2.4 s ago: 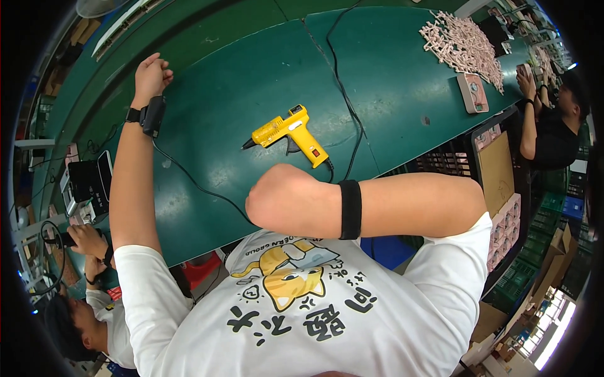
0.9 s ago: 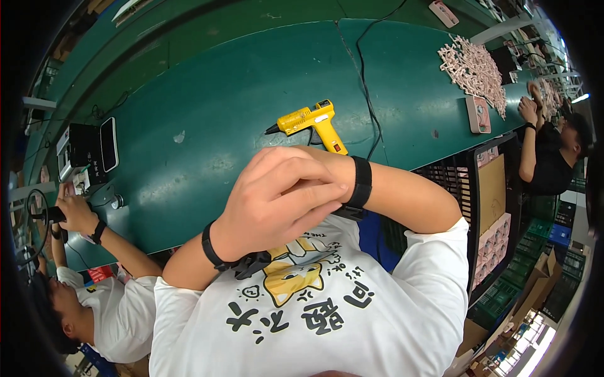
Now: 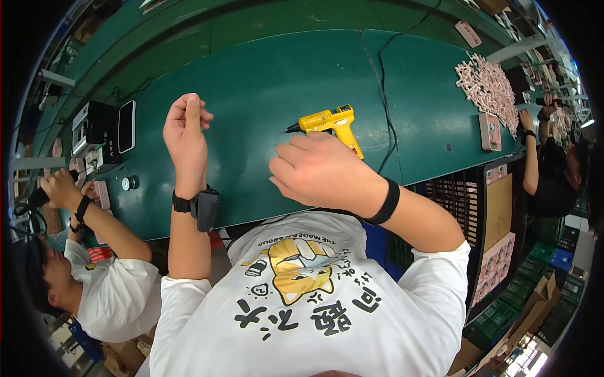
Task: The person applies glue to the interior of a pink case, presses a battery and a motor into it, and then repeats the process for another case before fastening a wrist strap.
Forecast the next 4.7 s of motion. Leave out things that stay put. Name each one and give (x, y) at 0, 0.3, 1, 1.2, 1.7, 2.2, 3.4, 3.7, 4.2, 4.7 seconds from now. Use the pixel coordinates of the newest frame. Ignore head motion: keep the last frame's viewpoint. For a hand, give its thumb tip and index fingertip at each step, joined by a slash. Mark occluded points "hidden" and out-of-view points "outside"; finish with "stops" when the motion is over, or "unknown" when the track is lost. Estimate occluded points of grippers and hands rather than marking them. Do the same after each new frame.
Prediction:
left hand: (193, 96)/(201, 101) (200, 71)/(208, 82) (229, 76)/(230, 77) (253, 98)/(248, 80) (262, 118)/(255, 117) (249, 105)/(248, 101) (240, 103)/(247, 115) (241, 103)/(246, 114) (253, 108)/(253, 117) (259, 108)/(255, 116)
right hand: (282, 182)/(295, 175) (292, 173)/(304, 170) (312, 172)/(310, 163) (317, 174)/(317, 164) (300, 180)/(303, 177) (289, 174)/(272, 182) (358, 149)/(255, 172) (376, 172)/(244, 192) (307, 169)/(290, 175) (297, 167)/(293, 181)

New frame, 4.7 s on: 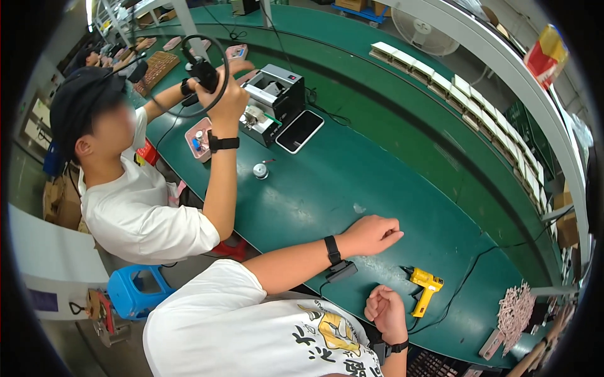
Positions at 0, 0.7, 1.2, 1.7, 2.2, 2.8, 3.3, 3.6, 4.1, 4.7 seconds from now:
left hand: (400, 235)/(391, 236) (400, 239)/(391, 238) (399, 239)/(390, 237) (399, 242)/(390, 241) (398, 245)/(389, 243) (397, 246)/(389, 245) (394, 245)/(388, 242) (387, 237)/(379, 236) (381, 224)/(372, 226) (399, 223)/(397, 223)
right hand: (383, 290)/(373, 295) (379, 276)/(369, 287) (380, 278)/(368, 289) (380, 278)/(369, 289) (380, 278)/(369, 288) (379, 278)/(367, 288) (376, 275)/(364, 286) (370, 269)/(358, 281) (359, 268)/(349, 280) (366, 275)/(359, 287)

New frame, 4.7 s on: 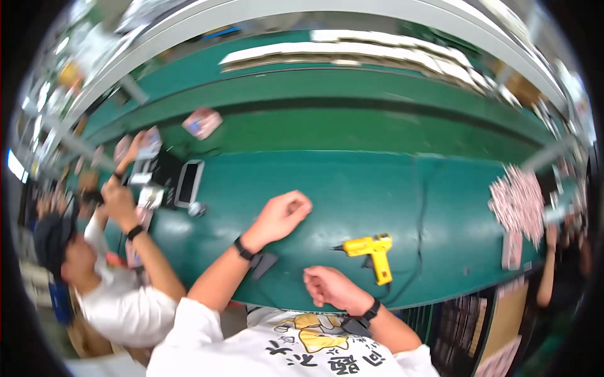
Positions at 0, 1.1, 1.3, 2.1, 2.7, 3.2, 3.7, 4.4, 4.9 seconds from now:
yellow hot glue gun: (370, 248) (370, 248) (370, 248) (396, 238) (381, 251) (367, 246) (334, 271) (335, 270) (358, 272)
pink plastic case: (202, 123) (232, 125) (232, 123) (269, 247) (304, 272) (303, 273) (308, 276) stops
blue cylindrical battery: (193, 127) (225, 123) (223, 120) (271, 232) (316, 257) (309, 260) (288, 242) (307, 242) (322, 259)
left hand: (306, 208)/(305, 209) (241, 144)/(230, 129) (239, 139)/(232, 130) (258, 272)/(256, 266) (293, 264)/(291, 256) (298, 262)/(293, 254) (280, 251)/(274, 244) (286, 253)/(281, 242) (290, 263)/(293, 253)
right hand: (305, 272)/(305, 285) (312, 288)/(313, 296) (373, 265)/(371, 263) (386, 266)/(392, 250) (354, 279)/(361, 256) (345, 269)/(357, 249) (326, 289)/(328, 280) (325, 289)/(331, 284) (344, 285)/(353, 286)

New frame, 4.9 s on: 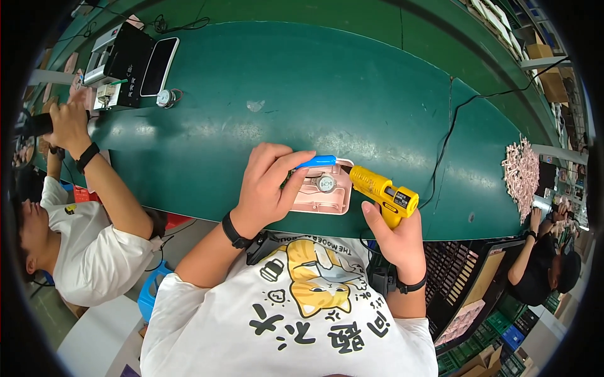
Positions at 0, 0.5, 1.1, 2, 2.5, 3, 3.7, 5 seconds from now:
yellow hot glue gun: (385, 193) (383, 197) (387, 193) (385, 206) (379, 201) (353, 198) (390, 197) (379, 205)
blue cylindrical battery: (316, 161) (320, 166) (324, 171) stops
left hand: (300, 167)/(306, 154) (306, 171)/(312, 159) (306, 172)/(306, 160) (303, 168)/(309, 160) (300, 169)/(308, 158) (290, 181)/(311, 157) stops
right hand: (364, 207)/(372, 209) (367, 211)/(371, 202) (371, 212)/(372, 201) (365, 218)/(371, 212) (365, 217)/(369, 207) (339, 213)/(345, 206) (373, 216)/(376, 206) (363, 222)/(368, 211)

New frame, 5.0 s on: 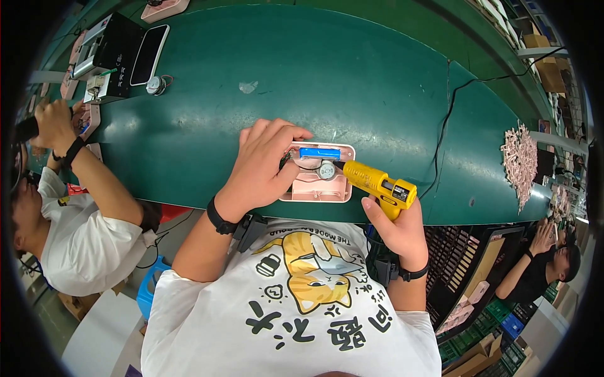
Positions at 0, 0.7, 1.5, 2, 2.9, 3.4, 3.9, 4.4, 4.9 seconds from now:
yellow hot glue gun: (380, 186) (380, 190) (355, 187) (387, 190) (409, 212) (418, 191) (419, 183) (416, 177) (406, 167)
pink plastic case: (317, 172) (317, 172) (317, 170) (316, 170) (332, 173) (354, 50) (488, 41) stops
blue cylindrical battery: (320, 153) (319, 153) (318, 152) (319, 152) (340, 155) (346, 35) (483, 32) stops
pink plastic case: (165, 8) (165, 8) (165, 8) (165, 8) (165, 8) (165, 8) outside outside (352, 122)
blue cylindrical battery: hidden hidden hidden hidden hidden outside outside outside (354, 101)
left hand: (285, 163)/(304, 137) (289, 162)/(306, 138) (289, 161)/(307, 137) (292, 161)/(308, 135) (305, 200)/(318, 138) (323, 82)/(321, 30) outside (285, 21)/outside (462, 72)/(469, 54)
right hand: (363, 204)/(368, 194) (367, 205)/(378, 198) (347, 208)/(351, 199) (372, 211)/(374, 188) (394, 233)/(390, 208) (413, 210)/(397, 195) (416, 199)/(402, 191) (411, 191)/(399, 186) (401, 180)/(389, 176)

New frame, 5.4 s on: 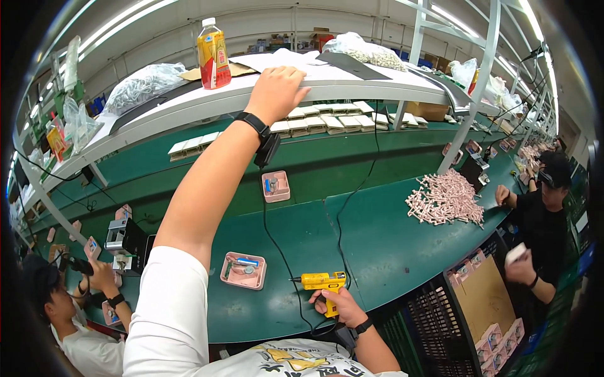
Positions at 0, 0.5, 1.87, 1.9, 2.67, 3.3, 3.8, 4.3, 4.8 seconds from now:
yellow hot glue gun: (324, 283) (322, 280) (331, 249) (331, 249) (339, 245) (331, 269) (322, 280) (301, 292) (280, 297)
pink plastic case: (243, 270) (243, 270) (243, 270) (243, 270) (246, 267) (259, 298) stops
blue cylindrical battery: (247, 262) (247, 262) (247, 262) (247, 262) (248, 259) (260, 288) (263, 290) (247, 275) (249, 277)
translucent glue stick: hidden hidden (281, 297) (279, 297) (302, 303) (388, 273) (371, 275) (361, 276) (354, 289)
left hand: (304, 87)/(304, 70) (308, 81)/(306, 73) (291, 295)/(278, 307) (289, 293)/(278, 307) (264, 271)/(259, 256) (258, 302)/(250, 289) (253, 296)/(247, 296) (242, 287)/(240, 289) (244, 288)/(241, 290)
right hand: (323, 291)/(315, 293) (322, 288)/(314, 292) (317, 268)/(335, 252) (317, 267)/(335, 252) (327, 258)/(340, 247) (322, 283)/(322, 279) (317, 293)/(317, 291) (296, 304)/(295, 299) (274, 308)/(280, 301)

